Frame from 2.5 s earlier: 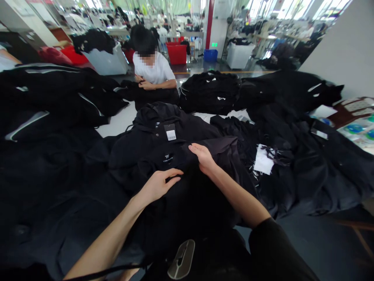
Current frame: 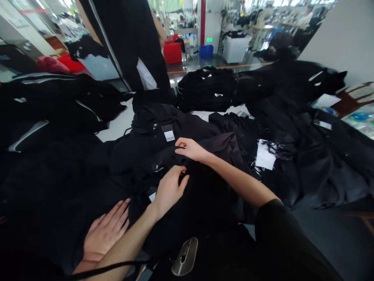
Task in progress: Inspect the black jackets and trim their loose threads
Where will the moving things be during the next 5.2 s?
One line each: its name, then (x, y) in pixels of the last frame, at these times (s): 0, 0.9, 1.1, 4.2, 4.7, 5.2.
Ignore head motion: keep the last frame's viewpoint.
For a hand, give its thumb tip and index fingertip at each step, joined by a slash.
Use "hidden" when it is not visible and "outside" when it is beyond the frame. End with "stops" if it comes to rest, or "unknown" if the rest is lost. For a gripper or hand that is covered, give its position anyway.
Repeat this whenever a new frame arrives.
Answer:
black jacket with white logo: (190, 190) (189, 198) (190, 198) (182, 182) (177, 186) (176, 188)
left hand: (185, 174)/(185, 171) (178, 177)/(178, 174) (179, 177)/(180, 174) unknown
right hand: (176, 152)/(177, 149) (179, 168)/(180, 169) (182, 173)/(186, 172) (183, 177)/(184, 174) (184, 177)/(184, 175) (185, 178)/(185, 170)

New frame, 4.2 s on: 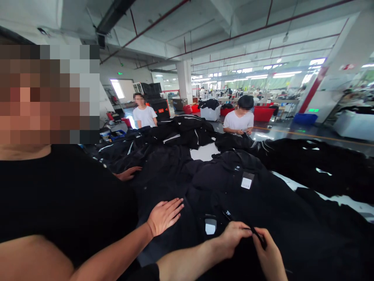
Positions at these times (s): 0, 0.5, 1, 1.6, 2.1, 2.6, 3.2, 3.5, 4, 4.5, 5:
black jacket with white logo: (248, 238) (248, 238) (248, 239) (249, 264) (252, 265) (256, 266) (262, 267) (260, 261) (261, 257) stops
right hand: (254, 234)/(253, 231) (254, 235)/(253, 233) (257, 237)/(256, 229) (275, 256)/(279, 257) (285, 229)/(283, 230) (277, 229)/(273, 219) (264, 203)/(259, 201) (265, 198)/(258, 192) (283, 203)/(278, 196) (281, 198)/(278, 191) (278, 195)/(273, 188)

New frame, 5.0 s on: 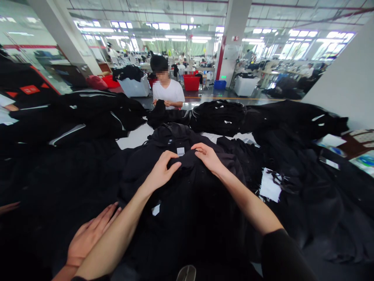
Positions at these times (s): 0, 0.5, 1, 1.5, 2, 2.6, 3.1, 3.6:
black jacket with white logo: (192, 207) (189, 206) (191, 206) (190, 206) (190, 207) (194, 210) (190, 211) (194, 215)
left hand: (180, 162)/(178, 161) (175, 154)/(174, 156) (181, 156)/(178, 163) (173, 166)/(171, 168) (170, 166)/(168, 171) (174, 178)/(171, 179) (168, 192)/(170, 189) (179, 228)/(179, 221)
right hand: (195, 154)/(192, 150) (189, 152)/(187, 148) (193, 163)/(191, 161) (193, 158)/(192, 158) (193, 157)/(193, 157) (207, 175)/(208, 181) (191, 187)/(199, 197) (192, 205)/(197, 216)

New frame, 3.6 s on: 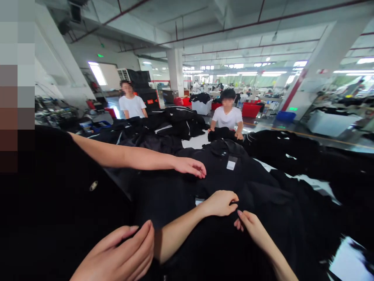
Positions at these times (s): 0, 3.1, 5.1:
black jacket with white logo: (234, 222) (280, 234) (280, 234)
left hand: (226, 216)/(225, 213) (237, 192)/(245, 200) (255, 194)/(264, 204)

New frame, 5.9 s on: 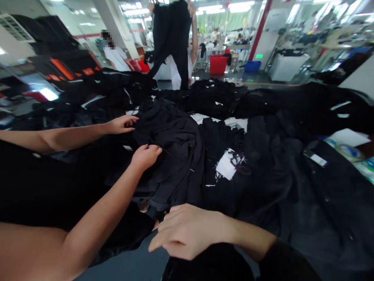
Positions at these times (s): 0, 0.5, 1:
right hand: (164, 244)/(151, 250) (222, 187)/(215, 188) (222, 188)/(217, 189)

